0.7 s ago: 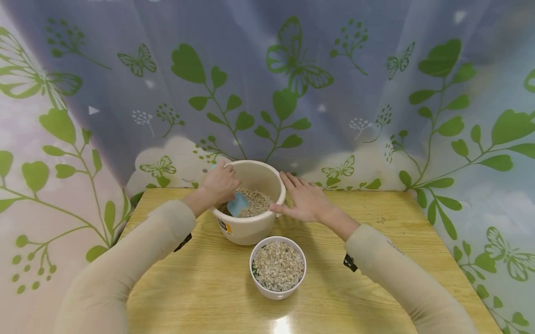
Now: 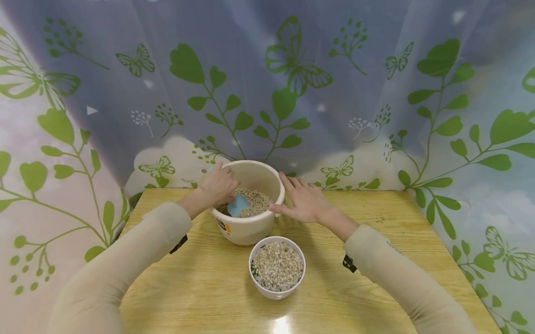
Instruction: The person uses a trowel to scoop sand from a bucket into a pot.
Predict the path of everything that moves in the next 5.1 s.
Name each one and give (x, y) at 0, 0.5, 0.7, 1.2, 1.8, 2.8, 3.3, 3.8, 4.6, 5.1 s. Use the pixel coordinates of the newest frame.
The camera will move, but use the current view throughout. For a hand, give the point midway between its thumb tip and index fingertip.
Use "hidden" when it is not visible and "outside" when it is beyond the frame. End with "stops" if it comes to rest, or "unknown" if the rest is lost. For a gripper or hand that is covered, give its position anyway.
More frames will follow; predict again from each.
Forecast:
light blue plastic trowel: (237, 202) (238, 204) (240, 203) (242, 202) (242, 199) (238, 193) (239, 195) (239, 200) (240, 219) (241, 235)
left hand: (235, 193) (238, 193) (237, 195) (237, 196) (235, 192) (228, 188) (228, 189) (228, 194) (228, 212) (228, 224)
right hand: (275, 187) (275, 187) (275, 187) (275, 187) (275, 187) (275, 187) (275, 187) (277, 188) (282, 207) (286, 225)

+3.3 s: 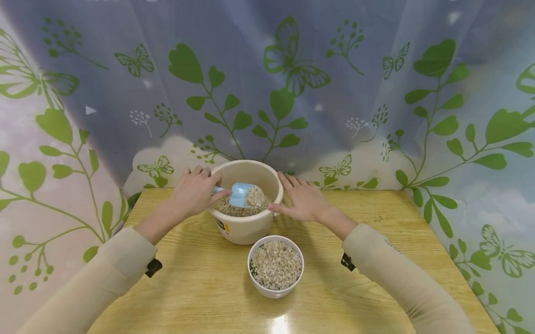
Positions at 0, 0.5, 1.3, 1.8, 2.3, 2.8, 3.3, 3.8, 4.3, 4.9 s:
light blue plastic trowel: (237, 194) (238, 200) (239, 218) (240, 234) (239, 245) (238, 249) stops
left hand: (227, 189) (227, 194) (227, 211) (227, 223) (230, 230) (228, 236) stops
right hand: (274, 187) (276, 188) (281, 206) (285, 224) (290, 239) (289, 248) stops

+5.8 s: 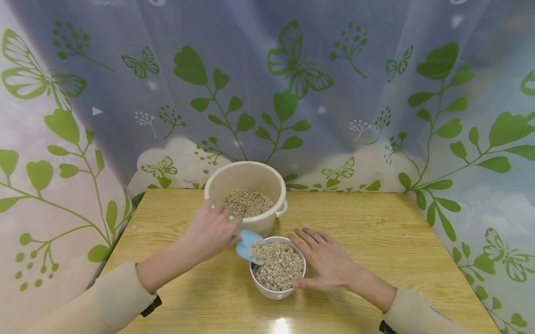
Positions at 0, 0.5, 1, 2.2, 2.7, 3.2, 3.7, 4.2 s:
light blue plastic trowel: (246, 243) (250, 241) (246, 242) (236, 245) (236, 242) (236, 234) (238, 214) (238, 196)
left hand: (239, 228) (242, 227) (240, 226) (228, 228) (227, 226) (223, 218) (221, 202) (223, 187)

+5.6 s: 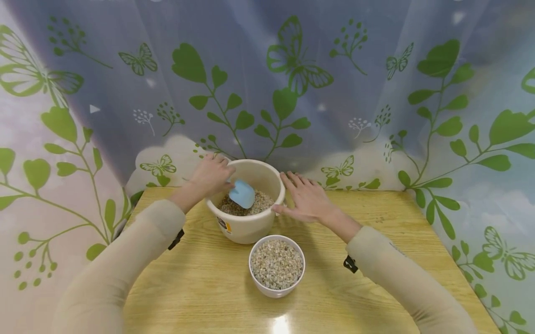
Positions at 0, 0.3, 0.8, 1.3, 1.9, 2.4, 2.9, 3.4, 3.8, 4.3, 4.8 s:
light blue plastic trowel: (239, 192) (239, 193) (242, 196) (244, 197) (246, 199) (248, 199) (251, 198) (251, 197) (248, 195) (245, 192) (242, 191)
left hand: (236, 179) (237, 181) (238, 185) (239, 187) (242, 190) (244, 190) (245, 189) (244, 189) (241, 185) (236, 185) (233, 185)

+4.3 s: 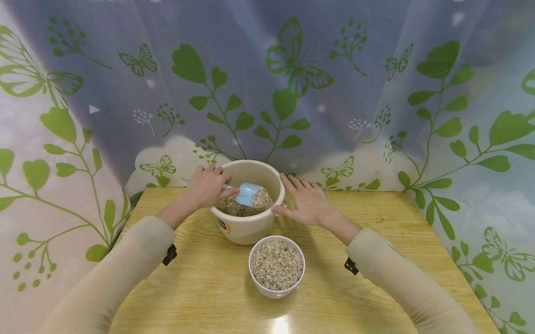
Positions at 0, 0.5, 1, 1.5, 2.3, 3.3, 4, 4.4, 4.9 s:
light blue plastic trowel: (245, 193) (241, 191) (240, 193) (241, 196) (246, 218) (256, 244) (258, 248) stops
left hand: (236, 186) (233, 186) (230, 189) (230, 191) (236, 208) (245, 229) (248, 233) stops
right hand: (276, 189) (276, 188) (277, 189) (284, 197) (288, 226) (287, 254) stops

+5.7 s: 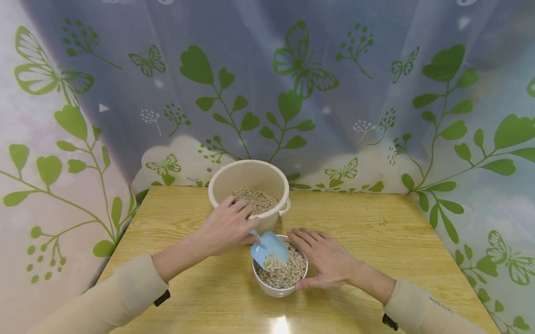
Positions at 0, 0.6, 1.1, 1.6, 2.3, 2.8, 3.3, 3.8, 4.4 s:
light blue plastic trowel: (264, 247) (264, 242) (263, 238) (260, 233) (255, 217) (245, 198) (241, 189) (246, 189) (247, 195)
left hand: (257, 230) (255, 224) (254, 220) (250, 217) (240, 204) (231, 189) (228, 179) (237, 179) (242, 182)
right hand: (290, 252) (290, 253) (290, 253) (290, 252) (295, 234) (289, 208) (281, 196) (280, 191) (280, 191)

